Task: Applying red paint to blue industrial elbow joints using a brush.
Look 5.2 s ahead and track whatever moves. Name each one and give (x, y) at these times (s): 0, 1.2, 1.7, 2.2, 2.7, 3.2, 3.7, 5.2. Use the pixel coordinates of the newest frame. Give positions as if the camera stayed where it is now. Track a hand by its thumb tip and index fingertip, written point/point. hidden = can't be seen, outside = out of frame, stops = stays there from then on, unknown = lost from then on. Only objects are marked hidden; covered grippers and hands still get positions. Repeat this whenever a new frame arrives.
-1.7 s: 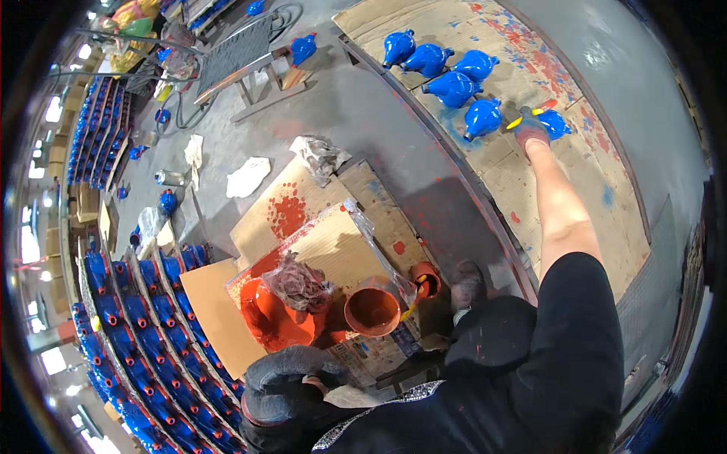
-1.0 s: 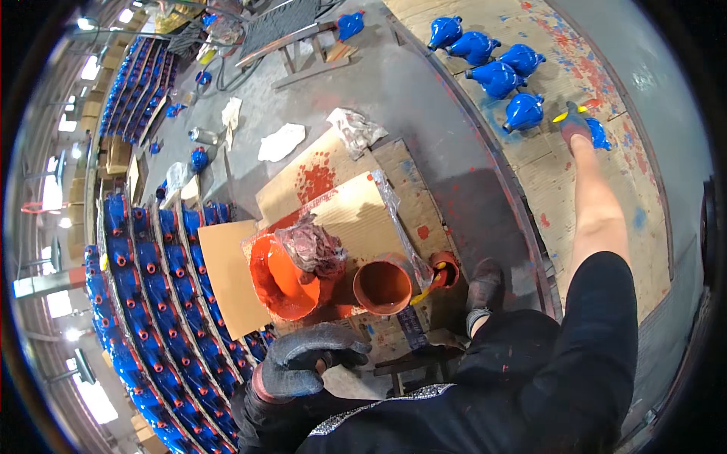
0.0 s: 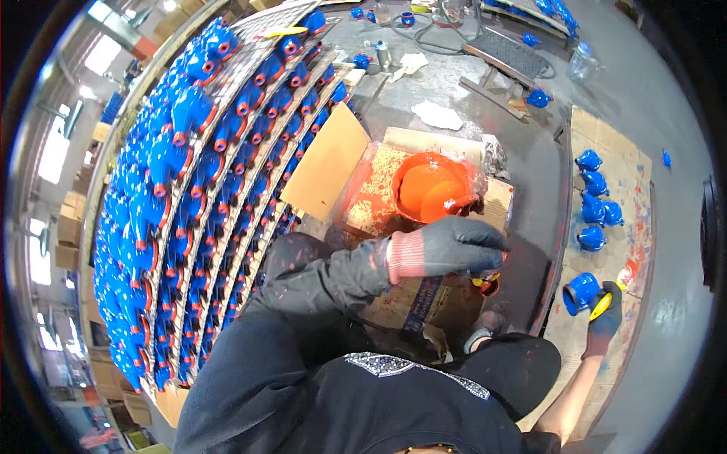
yellow-handled paintbrush: (612, 293) (434, 179) (440, 200) (533, 172) (538, 198) (490, 177) (501, 162) (466, 195)
blue elbow joint: (583, 293) (292, 125) (304, 121) (409, 157) (428, 168) (381, 160) (384, 165) (378, 167)
left hand: (489, 266)/(501, 255) (252, 113)/(293, 83) (271, 111)/(310, 90) (420, 193)/(377, 131) (431, 200)/(413, 142) (340, 137)/(397, 135) (346, 143)/(416, 158) (357, 154)/(397, 144)
right hand: (603, 295)/(605, 284) (423, 191)/(429, 182) (435, 211)/(432, 200) (513, 177)/(543, 150) (510, 198)/(536, 172) (500, 210)/(524, 189) (527, 191)/(534, 164) (470, 217)/(484, 199)

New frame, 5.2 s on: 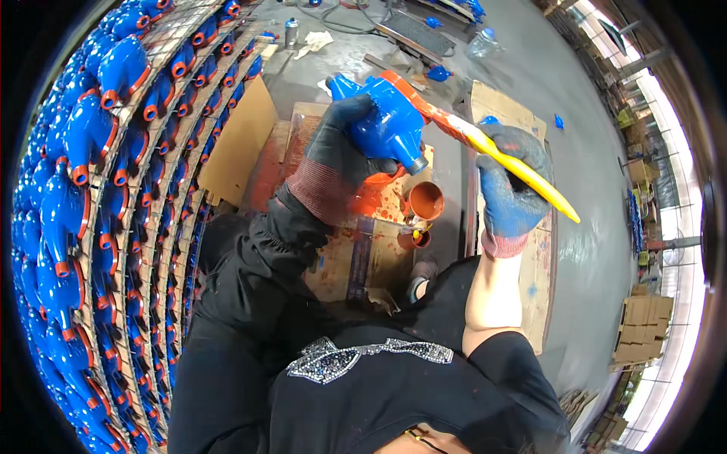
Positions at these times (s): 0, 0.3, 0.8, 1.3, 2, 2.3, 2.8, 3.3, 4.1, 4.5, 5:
yellow-handled paintbrush: (477, 141) (500, 144) (496, 132) (496, 141) (455, 132) (387, 148) (404, 151) (461, 129) (475, 136) (450, 134) (465, 131)
blue elbow joint: (383, 119) (368, 106) (398, 137) (400, 150) (385, 136) (356, 84) (352, 127) (390, 159) (393, 161) (375, 152) (372, 132)
left hand: (373, 104)/(394, 100) (326, 82)/(377, 85) (396, 166)/(393, 112) (415, 158)/(397, 120) (346, 109)/(389, 104) (290, 72)/(356, 59) (347, 100)/(366, 99) (385, 183)/(389, 133) (396, 141)/(401, 137) (332, 115)/(396, 122) (326, 107)/(397, 121)
right hand: (478, 158)/(496, 143) (490, 153)/(509, 139) (478, 134)/(490, 118) (485, 146)/(498, 129) (445, 132)/(445, 118) (380, 154)/(379, 147) (401, 167)/(401, 161) (451, 140)/(457, 121) (482, 153)/(488, 134) (456, 152)/(463, 136) (463, 138)/(466, 123)

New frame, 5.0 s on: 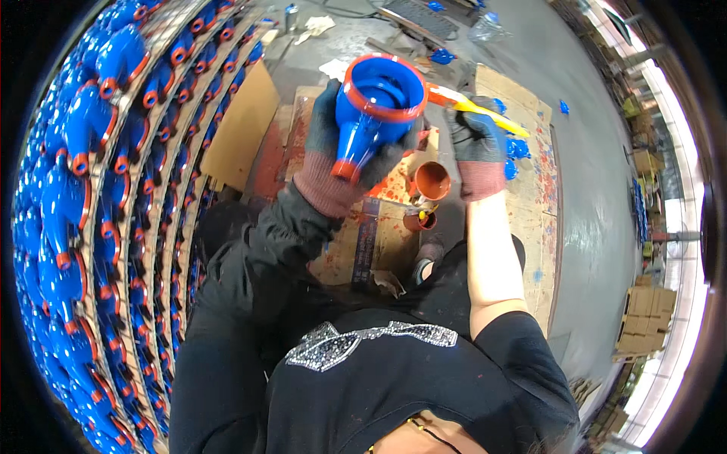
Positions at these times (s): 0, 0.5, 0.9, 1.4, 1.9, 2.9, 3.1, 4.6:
yellow-handled paintbrush: (471, 109) (408, 174) (441, 179) (462, 164) (469, 164) (533, 191) (523, 188) (555, 160)
blue elbow joint: (377, 108) (342, 84) (316, 64) outside outside hidden hidden hidden
left hand: (330, 83)/(402, 97) (312, 76)/(352, 67) (275, 49)/(323, 45) outside outside (382, 73)/(388, 65) (370, 66)/(374, 64) (464, 182)/(468, 127)
right hand: (469, 116)/(472, 101) (405, 179)/(400, 167) (439, 191)/(445, 177) (460, 178)/(467, 161) (468, 177)/(473, 157) (528, 189)/(531, 176) (519, 182)/(525, 179) (525, 166)/(537, 155)

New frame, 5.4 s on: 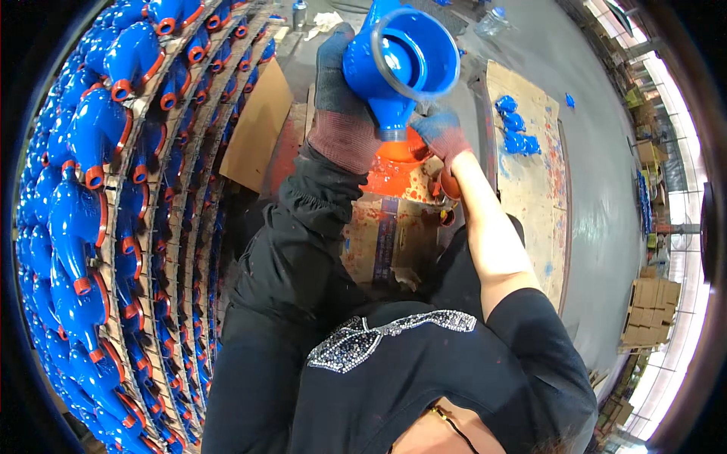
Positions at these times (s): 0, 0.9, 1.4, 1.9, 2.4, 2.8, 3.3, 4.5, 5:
yellow-handled paintbrush: hidden (479, 92) (539, 108) (523, 113) (497, 104) (504, 97) (513, 104) (440, 106) (408, 126)
blue elbow joint: (398, 62) (378, 55) (447, 113) (405, 78) (396, 90) (431, 115) (441, 146) (350, 90) (346, 100)
left hand: (333, 36)/(389, 29) (377, 39)/(396, 36) (439, 142)/(460, 92) (436, 99)/(410, 69) (346, 68)/(416, 79) (423, 101)/(446, 101) (428, 166)/(466, 131) (321, 63)/(352, 59) (352, 86)/(341, 83)
right hand: (399, 112)/(404, 105) (468, 99)/(470, 84) (526, 112)/(538, 97) (516, 120)/(532, 105) (511, 127)/(523, 114) (509, 107)/(510, 88) (500, 114)/(505, 101) (437, 117)/(439, 106) (405, 138)/(401, 126)

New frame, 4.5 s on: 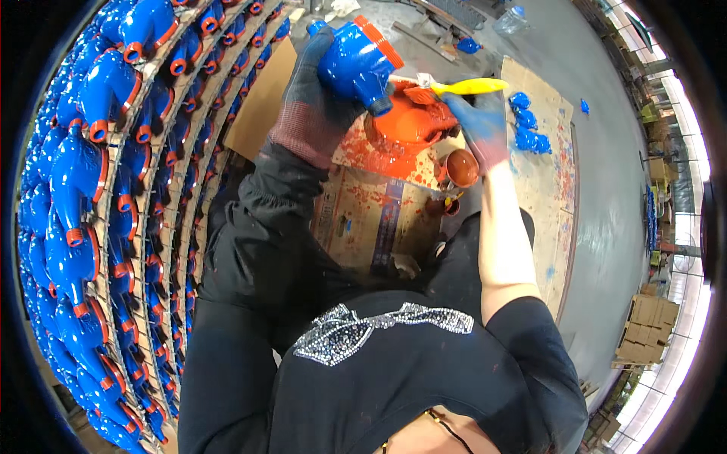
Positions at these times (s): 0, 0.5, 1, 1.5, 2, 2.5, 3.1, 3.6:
yellow-handled paintbrush: (449, 87) (417, 109) (490, 83) (495, 93) (499, 95) (484, 99) (515, 88) (485, 99)
blue elbow joint: (358, 62) (355, 74) (393, 87) (409, 101) (416, 120) (399, 90) (423, 92) (417, 118)
left hand: (327, 30)/(361, 32) (358, 56)/(350, 56) (397, 115)/(380, 65) (410, 125)/(400, 80) (400, 71)/(424, 85) (356, 63)/(427, 77) (389, 48)/(423, 58) (420, 141)/(408, 92)
right hand: (446, 97)/(448, 88) (413, 120)/(410, 109) (487, 89)/(490, 76) (484, 97)/(487, 84) (504, 111)/(508, 94) (485, 109)/(490, 95) (515, 97)/(521, 80) (478, 108)/(480, 96)

